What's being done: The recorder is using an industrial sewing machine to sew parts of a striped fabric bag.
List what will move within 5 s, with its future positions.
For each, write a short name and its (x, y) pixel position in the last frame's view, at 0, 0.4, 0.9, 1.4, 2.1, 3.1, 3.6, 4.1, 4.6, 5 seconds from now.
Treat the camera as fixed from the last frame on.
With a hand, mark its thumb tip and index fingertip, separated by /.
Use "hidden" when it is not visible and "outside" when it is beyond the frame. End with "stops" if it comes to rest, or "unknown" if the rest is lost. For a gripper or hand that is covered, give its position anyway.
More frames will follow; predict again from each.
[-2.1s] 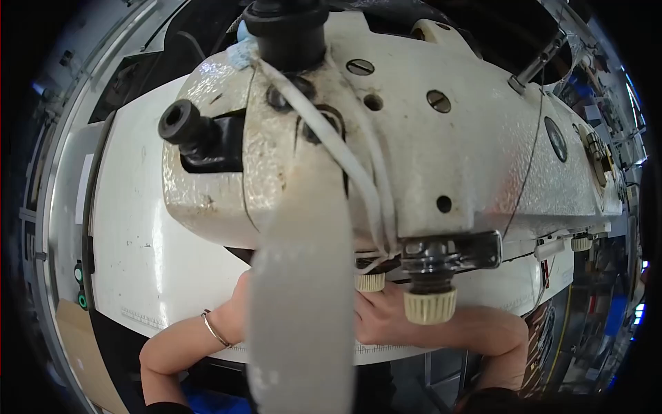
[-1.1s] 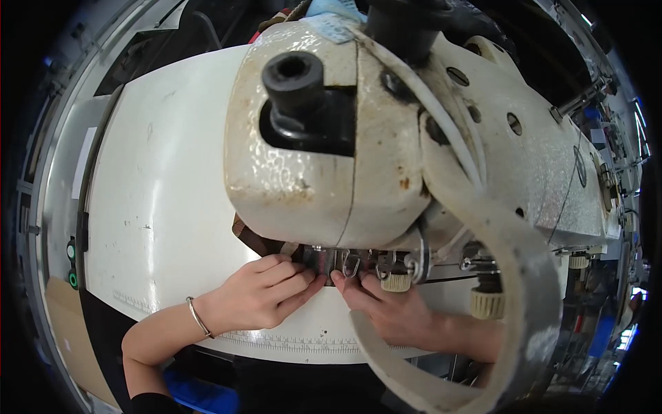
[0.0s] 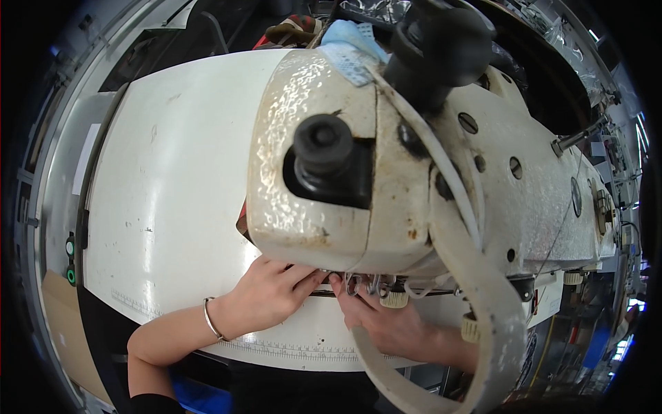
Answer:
brown striped fabric bag: (244, 223) (241, 203) (359, 16) (352, 20) (377, 52) (370, 45) (361, 50) (380, 49) (291, 33) (180, 109)
red-handled thread snips: (535, 301) (535, 301) (535, 301) (535, 301) (535, 301) (535, 301) (535, 301) (535, 301) (533, 293) (529, 319)
left hand: (302, 293)/(317, 275) (302, 282)/(311, 270) (292, 283)/(302, 269) (287, 260)/(297, 252) (294, 255)/(310, 239) (304, 231)/(327, 215) (321, 218)/(334, 202) (333, 210)/(345, 197) (274, 150)/(267, 123) (234, 241)/(222, 212)
right hand: (351, 316)/(333, 291) (356, 290)/(349, 274) (345, 278)/(347, 272) (374, 284)/(375, 271) (423, 259)/(419, 245) (570, 281)/(582, 270) (603, 252)/(599, 239) (613, 250)/(606, 233) (529, 284)/(540, 275) (524, 313)/(529, 310)

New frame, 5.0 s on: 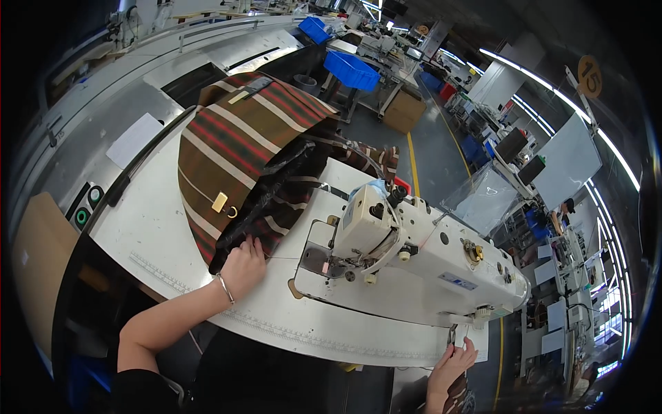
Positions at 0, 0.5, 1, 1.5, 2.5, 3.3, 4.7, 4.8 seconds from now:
brown striped fabric bag: (257, 160) (241, 165) (236, 128) (211, 149) (218, 228) (214, 253) (212, 129) (251, 85)
red-handled thread snips: (452, 336) (298, 264) (316, 280) (339, 294) stops
left hand: (255, 261)/(254, 238) (258, 262)/(257, 240) (238, 185)/(239, 182) outside (185, 233)/(233, 191) (168, 176)/(150, 148) (208, 12)/(195, 1) (228, 12)/outside
right hand: (452, 347)/(456, 345) (295, 271)/(308, 274) (306, 292)/(313, 272) (245, 309)/(297, 229) (293, 235)/(296, 249) (221, 348)/(291, 265) (277, 340)/(288, 309) (277, 349)/(290, 316)

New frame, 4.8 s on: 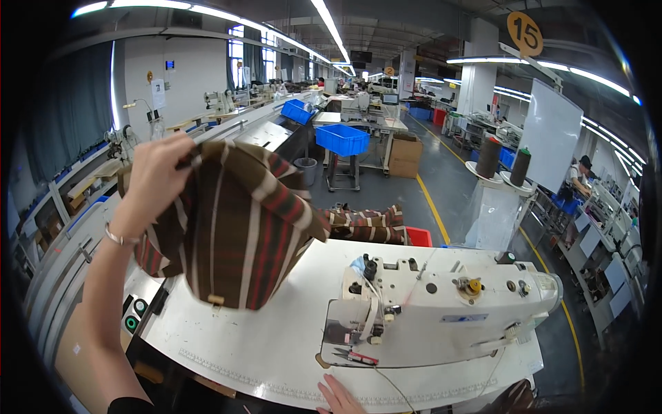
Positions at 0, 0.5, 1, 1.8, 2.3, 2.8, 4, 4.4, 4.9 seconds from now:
brown striped fabric bag: (230, 223) (244, 292) (244, 296) (240, 296) (253, 185) (376, 206) (347, 234) stops
red-handled thread snips: (359, 358) (359, 358) (359, 358) (359, 358) (359, 358) (359, 358) (443, 359) (452, 352) (452, 352)
left hand: (193, 171)/(186, 163) (210, 332)/(221, 306) (210, 338)/(221, 312) (213, 341)/(223, 314) (224, 119)/(222, 115) (374, 233)/(376, 220) (345, 332)/(343, 319) (356, 310)/(353, 306) (302, 350)/(306, 344)
right hand: (316, 412)/(322, 383) (298, 377)/(311, 336) (285, 374)/(280, 344) (282, 369)/(265, 353) (302, 394)/(290, 377) (308, 391)/(306, 375) (452, 371)/(451, 362) (410, 368)/(406, 356) outside/(315, 393)

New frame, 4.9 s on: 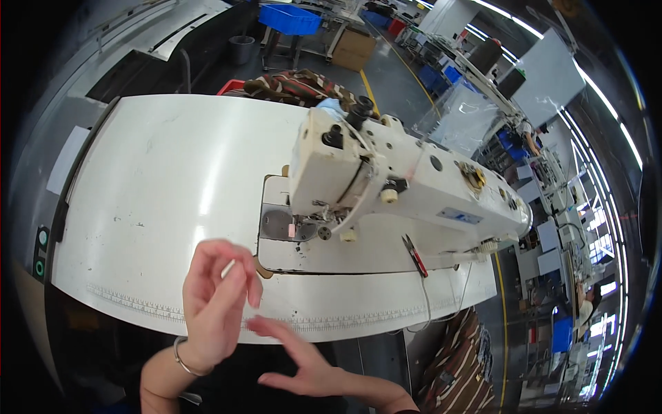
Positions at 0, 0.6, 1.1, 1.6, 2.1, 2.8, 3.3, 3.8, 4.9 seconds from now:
brown striped fabric bag: (460, 367) (460, 367) (455, 390) outside outside hidden (134, 411) (133, 314) (126, 353)
red-handled thread snips: (416, 257) (416, 257) (416, 257) (416, 257) (416, 257) (415, 258) (451, 285) stops
left hand: (229, 261)/(233, 250) (242, 300)/(254, 316) (250, 309)/(255, 292) (317, 373)/(329, 355) outside unknown
right hand: (261, 373)/(256, 323) (228, 394)/(219, 362) (422, 380)/(443, 386) outside outside (415, 276)/(424, 264) (367, 377)/(356, 334) (262, 264)/(239, 262) (247, 297)/(281, 257)

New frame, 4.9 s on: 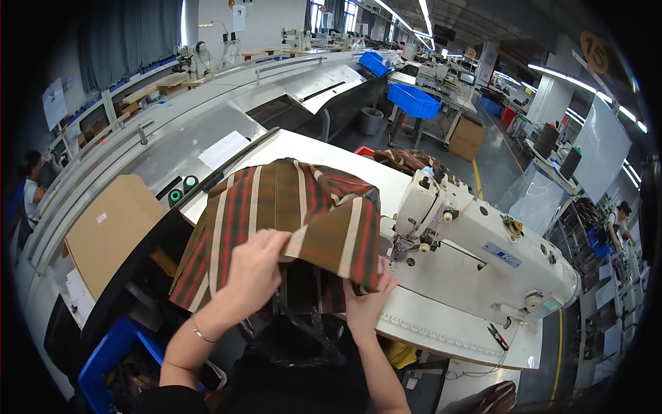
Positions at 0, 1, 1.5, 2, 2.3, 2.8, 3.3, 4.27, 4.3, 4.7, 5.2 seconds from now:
brown striped fabric bag: (284, 233) (183, 347) (314, 313) (336, 312) (339, 319) (353, 307) (359, 297) (371, 315) (373, 316) (356, 315) (350, 312)
left hand: (272, 254)/(285, 238) (147, 200)/(136, 197) (294, 209)/(288, 203) (340, 200)/(345, 198) (339, 387)/(388, 351) (322, 362)/(358, 356) (282, 318)/(299, 314) (328, 288)/(345, 287) (327, 284)/(343, 284) (308, 274)/(330, 278) (333, 314)/(355, 300)
right hand: (346, 282)/(381, 263) (299, 354)/(281, 350) (443, 283)/(444, 286) (431, 293)/(437, 291) (432, 295)/(434, 294) (442, 277)/(448, 270) (390, 342)/(374, 308) (421, 364)/(431, 362) (432, 360)/(438, 360) (383, 336)/(392, 309) (394, 301)/(399, 294)

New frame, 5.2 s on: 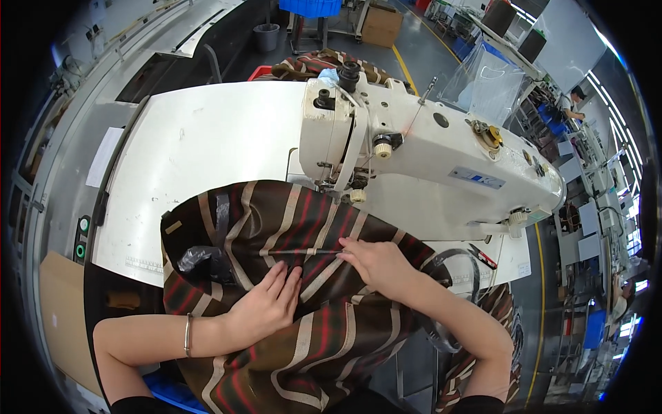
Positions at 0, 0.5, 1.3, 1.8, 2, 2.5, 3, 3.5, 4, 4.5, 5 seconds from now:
brown striped fabric bag: (295, 295) (296, 287) (298, 292) (299, 289) (295, 284) (292, 290) (294, 297) (286, 294) (279, 294) stops
left hand: (278, 304)/(295, 278) (286, 311)/(295, 303) (305, 291)/(320, 250) (291, 301)/(320, 264) unknown
right hand: (343, 261)/(346, 247) (354, 278)/(336, 229) (344, 320)/(320, 310) (357, 274)/(350, 234) (363, 270)/(345, 227) (343, 236)/(346, 221) (326, 223)/(336, 221) (322, 239)/(326, 233) (320, 243)/(321, 232) (318, 246)/(325, 237) (318, 248)/(324, 239)

